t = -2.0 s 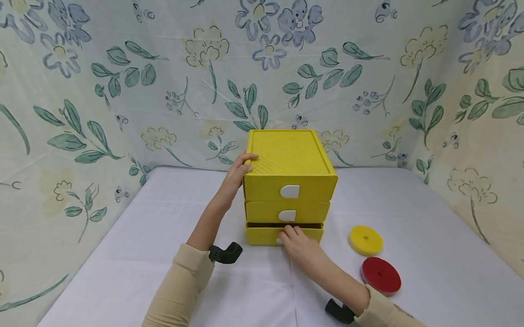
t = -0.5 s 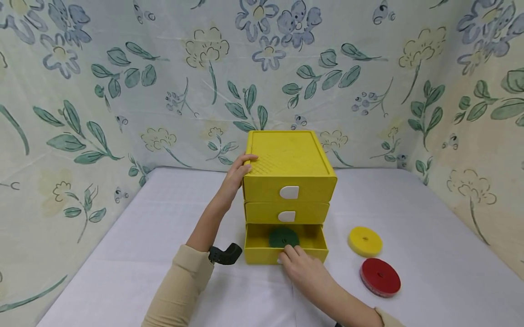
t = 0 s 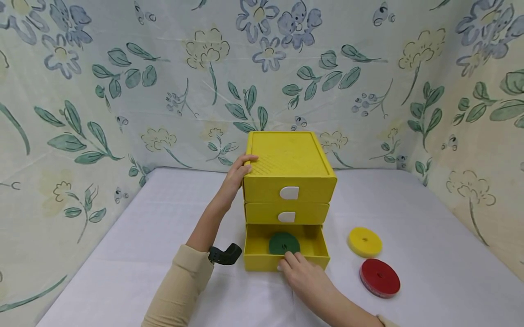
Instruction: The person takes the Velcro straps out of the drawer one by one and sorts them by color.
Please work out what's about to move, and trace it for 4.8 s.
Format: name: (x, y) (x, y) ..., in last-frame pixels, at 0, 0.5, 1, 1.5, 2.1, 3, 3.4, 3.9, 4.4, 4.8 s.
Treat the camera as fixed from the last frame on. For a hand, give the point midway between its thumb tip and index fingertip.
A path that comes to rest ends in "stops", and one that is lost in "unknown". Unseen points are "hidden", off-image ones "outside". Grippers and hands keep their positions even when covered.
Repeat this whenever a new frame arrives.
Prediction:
yellow plastic drawer: (286, 251) (287, 254) (286, 257) (287, 258) stops
right hand: (291, 272) (290, 281) (289, 287) (286, 296) (286, 301) (284, 311) (282, 294) (277, 265) (284, 258) (284, 261)

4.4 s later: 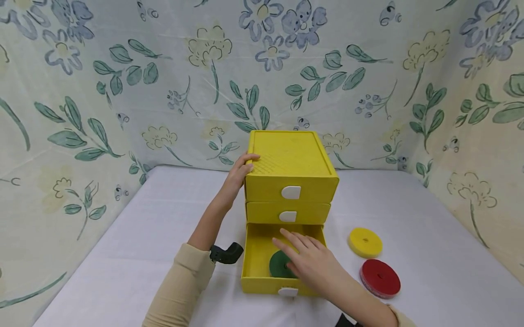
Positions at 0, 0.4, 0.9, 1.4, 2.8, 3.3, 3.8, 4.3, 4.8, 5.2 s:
green Velcro strap roll: (285, 265) (285, 265) (285, 265) (285, 258) (297, 244) (301, 235) (310, 227) (322, 226) (333, 228) (345, 233)
right hand: (284, 257) (284, 260) (284, 266) (282, 267) (283, 262) (285, 255) (290, 250) (300, 249) (311, 252) (325, 254)

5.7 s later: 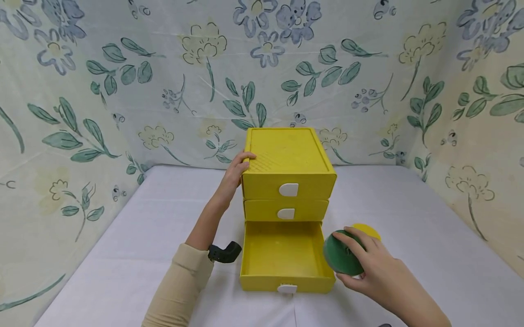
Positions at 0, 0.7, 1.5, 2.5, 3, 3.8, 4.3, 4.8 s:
green Velcro strap roll: (345, 253) (375, 256) (392, 279) (396, 305) (398, 308) (400, 312) stops
right hand: (339, 255) (367, 255) (388, 278) (391, 307) unknown

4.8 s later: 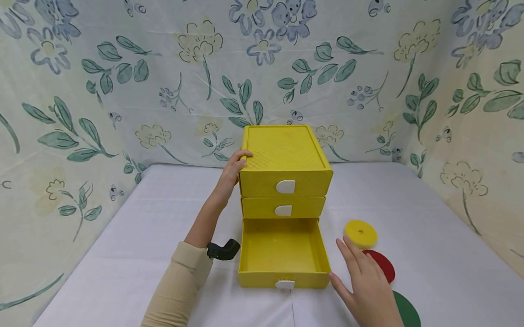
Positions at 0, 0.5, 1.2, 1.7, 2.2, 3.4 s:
yellow plastic drawer: (282, 255) (282, 255) (283, 254) (283, 244) (285, 233) (276, 232)
right hand: (336, 260) (321, 268) (316, 266) (309, 258) (308, 245) (299, 228)

